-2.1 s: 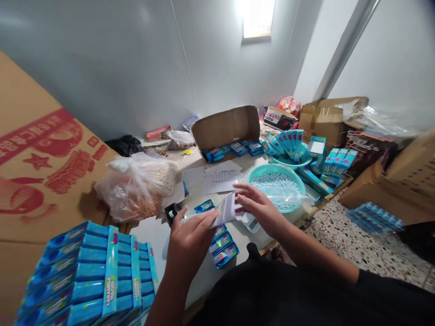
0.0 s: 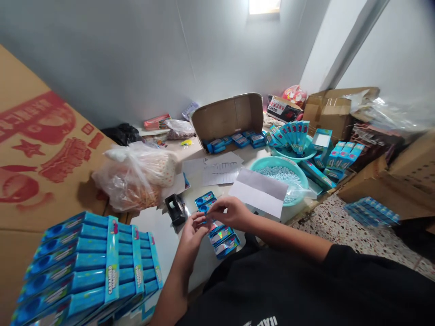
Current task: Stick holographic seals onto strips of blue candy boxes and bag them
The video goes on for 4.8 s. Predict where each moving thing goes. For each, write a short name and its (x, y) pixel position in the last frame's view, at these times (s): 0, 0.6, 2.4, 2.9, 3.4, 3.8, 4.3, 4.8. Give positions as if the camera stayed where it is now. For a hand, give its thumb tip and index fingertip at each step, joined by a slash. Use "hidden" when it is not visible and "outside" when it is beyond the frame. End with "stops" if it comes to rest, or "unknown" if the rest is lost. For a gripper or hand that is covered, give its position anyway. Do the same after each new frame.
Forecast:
white-backed sheet of holographic seals: (258, 193) (258, 193) (256, 190) (218, 182) (174, 214) (182, 201) (188, 206) (188, 214)
left hand: (209, 223)/(204, 214) (206, 215)/(208, 220) (196, 234)/(193, 246) (202, 223)/(193, 218) unknown
right hand: (208, 216)/(207, 219) (208, 209)/(210, 203) (261, 185)/(266, 173) (252, 202)/(245, 204) (233, 207)/(222, 200) (229, 198)/(221, 181) (227, 211)/(219, 183) (221, 219)/(215, 207)

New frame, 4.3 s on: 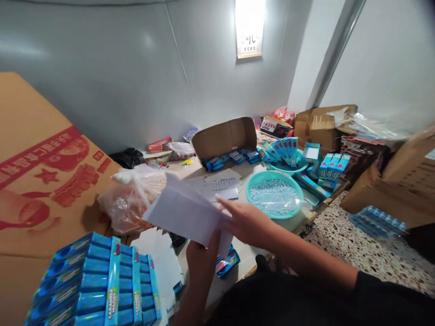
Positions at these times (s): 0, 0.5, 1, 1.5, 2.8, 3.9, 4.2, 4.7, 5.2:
white-backed sheet of holographic seals: (188, 216) (189, 224) (199, 216) (200, 212) (176, 222) (177, 211) (246, 177) (266, 191) (266, 191)
holographic seal sticker: hidden hidden hidden hidden hidden (205, 216) (203, 231) (196, 237) (195, 245)
left hand: (219, 230)/(213, 229) (227, 239)/(221, 221) (212, 232)/(199, 221) (189, 235)/(179, 248) (207, 223)/(212, 216) (210, 231)/(210, 232) (195, 238)/(185, 227) (198, 256)/(192, 224) (199, 262)/(197, 231)
right hand: (224, 223)/(216, 197) (219, 231)/(213, 220) (220, 216)/(219, 199) (227, 218)/(222, 217) (211, 201)/(200, 200) (215, 194)/(208, 190) (268, 184)/(267, 180) (223, 225)/(216, 206) (202, 246)/(202, 249)

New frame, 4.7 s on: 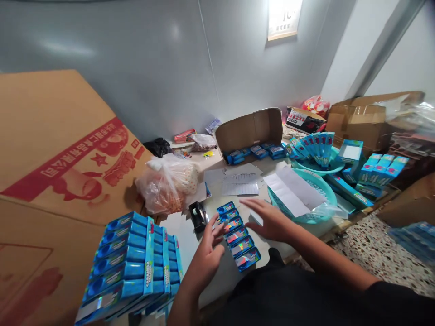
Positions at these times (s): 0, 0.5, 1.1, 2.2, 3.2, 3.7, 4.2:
holographic seal sticker: (220, 228) (220, 237) (227, 219) (224, 218) (224, 218) (228, 216) (228, 216)
left hand: (222, 247)/(216, 216) (223, 254)/(222, 223) (226, 218)/(228, 219) (221, 218)/(221, 222) (221, 219)/(219, 225) (218, 228)/(214, 228) (198, 236)/(190, 235)
right hand: (247, 221)/(241, 201) (227, 239)/(226, 242) (228, 210)/(230, 210) (229, 211)/(228, 211) (231, 213)/(229, 208) (252, 199)/(252, 188) (305, 198)/(311, 188)

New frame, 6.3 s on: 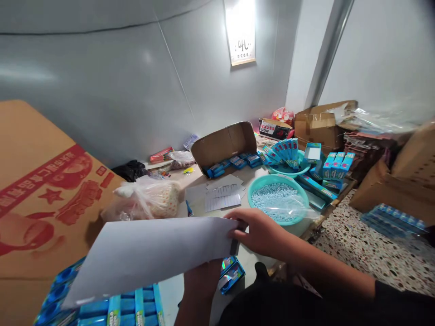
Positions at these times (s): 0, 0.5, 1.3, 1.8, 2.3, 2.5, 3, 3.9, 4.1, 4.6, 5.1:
white-backed sheet of holographic seals: (156, 256) (143, 241) (209, 215) (203, 245) (233, 190) (260, 200) (257, 191) stops
holographic seal sticker: hidden hidden hidden (227, 227) (211, 253) (202, 251) (185, 254) (193, 236) (196, 231) (199, 229) (201, 232)
right hand: (231, 236)/(222, 224) (239, 206)/(218, 219) (239, 216)/(236, 218) (229, 239)/(225, 239) (256, 194)/(256, 193) (275, 198)/(278, 191) (193, 261)/(189, 261) (190, 225)/(197, 227) (193, 222)/(200, 220) (201, 223)/(201, 223) (206, 226)/(206, 225)

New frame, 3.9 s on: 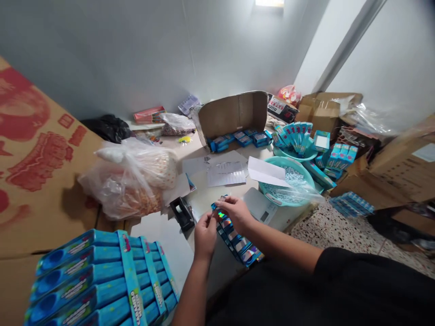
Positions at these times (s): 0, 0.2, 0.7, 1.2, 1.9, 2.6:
holographic seal sticker: (217, 213) (218, 208) (218, 205) (215, 208) (216, 207) (220, 204)
right hand: (216, 203)/(220, 204) (217, 199)/(220, 197) (220, 200)/(220, 200) (220, 202)/(220, 201) (218, 200)/(222, 195) (227, 193)/(224, 197)

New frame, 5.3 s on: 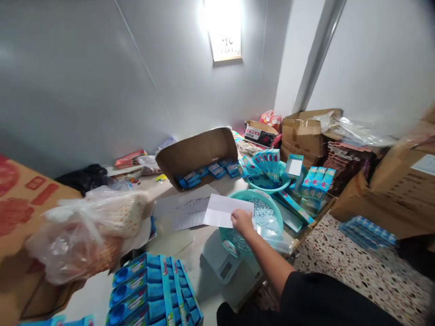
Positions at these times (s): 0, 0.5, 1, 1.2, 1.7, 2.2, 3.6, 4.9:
white-backed sheet of holographic seals: (228, 212) (213, 227) (165, 281) (142, 324) outside outside outside hidden

